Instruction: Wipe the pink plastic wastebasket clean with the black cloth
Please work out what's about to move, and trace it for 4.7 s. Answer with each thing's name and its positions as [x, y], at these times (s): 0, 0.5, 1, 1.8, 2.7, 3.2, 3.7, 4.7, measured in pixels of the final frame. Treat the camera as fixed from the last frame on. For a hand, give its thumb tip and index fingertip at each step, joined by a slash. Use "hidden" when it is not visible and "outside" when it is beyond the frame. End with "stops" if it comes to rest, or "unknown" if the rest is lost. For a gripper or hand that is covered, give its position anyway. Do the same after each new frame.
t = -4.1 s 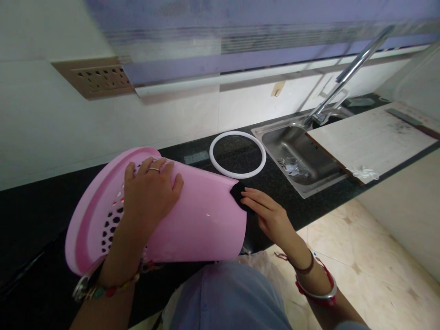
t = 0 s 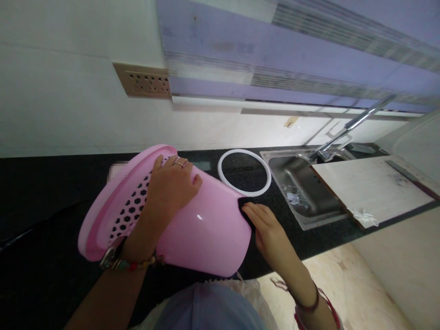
pink plastic wastebasket: [173, 215] [178, 217] [181, 212] [183, 213] [178, 211] [178, 211] [177, 208] [180, 206]
black cloth: [246, 208] [237, 213] [224, 216] [230, 207] [220, 208] [222, 211] [224, 226] [235, 216]
left hand: [196, 172]/[192, 169] [193, 160]/[201, 158] [176, 170]/[188, 162] [188, 170]/[194, 164] [185, 174]/[191, 166] [184, 174]/[190, 167] [184, 175]/[190, 165] [185, 173]/[189, 163]
right hand: [258, 223]/[236, 211] [241, 227]/[230, 220] [220, 234]/[203, 221] [229, 222]/[211, 206] [223, 224]/[201, 206] [222, 228]/[201, 209] [226, 239]/[207, 220] [227, 233]/[214, 214]

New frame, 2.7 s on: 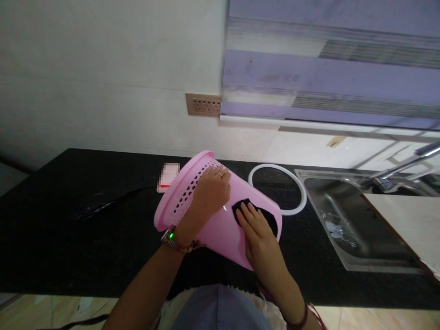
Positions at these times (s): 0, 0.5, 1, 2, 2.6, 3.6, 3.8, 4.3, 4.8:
black cloth: [254, 216] [256, 219] [256, 233] [268, 227] [272, 219] [270, 213] [264, 203] [263, 195] [267, 205]
right hand: [255, 232]/[238, 210] [254, 235]/[237, 213] [257, 247]/[243, 223] [257, 242]/[248, 220] [270, 228]/[272, 207] [264, 220]/[261, 201] [260, 213]/[255, 197] [260, 205]/[256, 192] [262, 213]/[258, 195]

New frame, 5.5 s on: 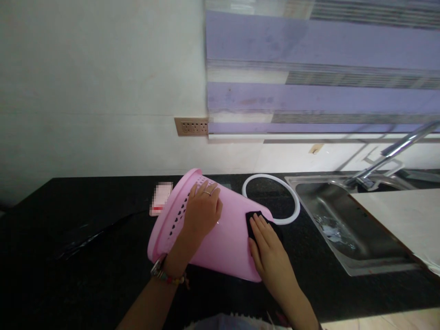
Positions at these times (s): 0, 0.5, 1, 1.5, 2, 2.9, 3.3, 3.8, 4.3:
pink plastic wastebasket: [210, 226] [212, 226] [213, 221] [211, 220] [210, 219] [212, 221] [213, 221] [213, 216] [215, 214]
black cloth: [259, 225] [261, 215] [256, 223] [250, 216] [239, 219] [250, 219] [248, 216] [255, 231] [253, 232]
left hand: [217, 196]/[222, 190] [203, 206]/[211, 191] [205, 201]/[212, 189] [204, 201]/[211, 189] [203, 201]/[210, 190] [202, 204]/[209, 191] [204, 204]/[210, 190] [208, 200]/[213, 188] [210, 194]/[213, 184]
right hand: [250, 238]/[247, 218] [252, 226]/[249, 209] [248, 233]/[238, 215] [242, 226]/[232, 209] [236, 230]/[225, 213] [240, 230]/[225, 217] [241, 226]/[227, 212] [251, 245]/[238, 227] [246, 243]/[234, 225]

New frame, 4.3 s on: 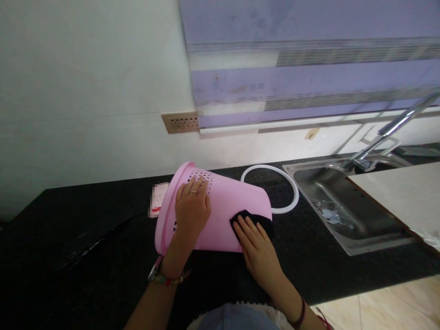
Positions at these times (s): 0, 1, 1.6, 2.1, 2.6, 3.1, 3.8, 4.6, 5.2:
pink plastic wastebasket: [212, 211] [213, 205] [213, 205] [215, 198] [215, 198] [215, 200] [217, 198] stops
black cloth: [252, 225] [248, 221] [262, 209] [261, 208] [252, 201] [249, 203] [246, 197] [246, 198] [250, 199]
left hand: [205, 191]/[208, 180] [206, 185]/[209, 176] [208, 182]/[210, 173] [210, 173]/[210, 167] stops
right hand: [246, 237]/[233, 220] [239, 229]/[227, 212] [253, 222]/[249, 204] [253, 221]/[248, 202] [243, 213]/[234, 198] [242, 215]/[231, 205] [240, 212]/[231, 200] stops

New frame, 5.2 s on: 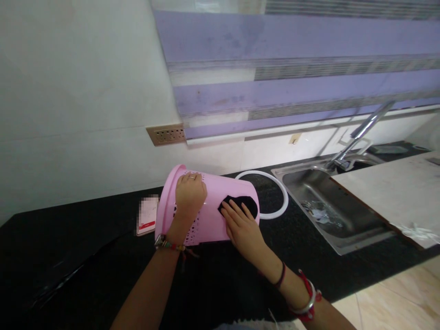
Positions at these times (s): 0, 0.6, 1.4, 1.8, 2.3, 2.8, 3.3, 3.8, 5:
pink plastic wastebasket: [206, 207] [208, 207] [207, 204] [206, 210] [205, 230] stops
black cloth: [239, 207] [247, 207] [239, 210] [236, 225] [257, 231] [247, 237] [246, 234] [247, 235] [260, 229]
left hand: [199, 181]/[200, 177] [201, 180]/[201, 175] [203, 173]/[203, 174] [204, 178]/[207, 178] [209, 189]/[210, 191] stops
right hand: [230, 223]/[220, 211] [237, 221]/[227, 208] [228, 224]/[218, 208] [224, 242]/[212, 230] [249, 247]/[239, 232] [241, 257]/[224, 243] [235, 254]/[221, 243] [234, 254]/[222, 240] [258, 247]/[247, 227]

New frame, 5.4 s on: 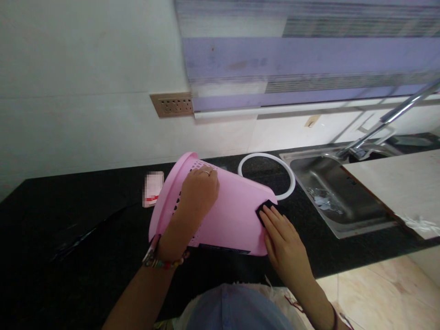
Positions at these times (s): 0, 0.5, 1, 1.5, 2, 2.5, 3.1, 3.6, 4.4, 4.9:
pink plastic wastebasket: [212, 206] [211, 206] [211, 205] [210, 206] [211, 206] [212, 202] [210, 204] [208, 202] [207, 202] [207, 198]
black cloth: [268, 212] [268, 210] [256, 211] [254, 215] [253, 215] [253, 209] [259, 213] [260, 213] [264, 222] [264, 217]
left hand: [214, 176]/[215, 173] [217, 200]/[214, 181] [216, 199]/[215, 180] [214, 205]/[213, 185] [215, 207]/[213, 186] [216, 201]/[214, 181] [214, 198]/[212, 179] [212, 196]/[211, 177] [211, 193]/[211, 174] [222, 180]/[222, 167]
right hand: [266, 230]/[256, 210] [266, 227]/[256, 208] [245, 228]/[233, 212] [241, 230]/[228, 215] [241, 233]/[229, 216] [241, 226]/[230, 211] [252, 229]/[240, 210] [254, 229]/[241, 209] [268, 235]/[264, 217] [275, 234]/[266, 214]

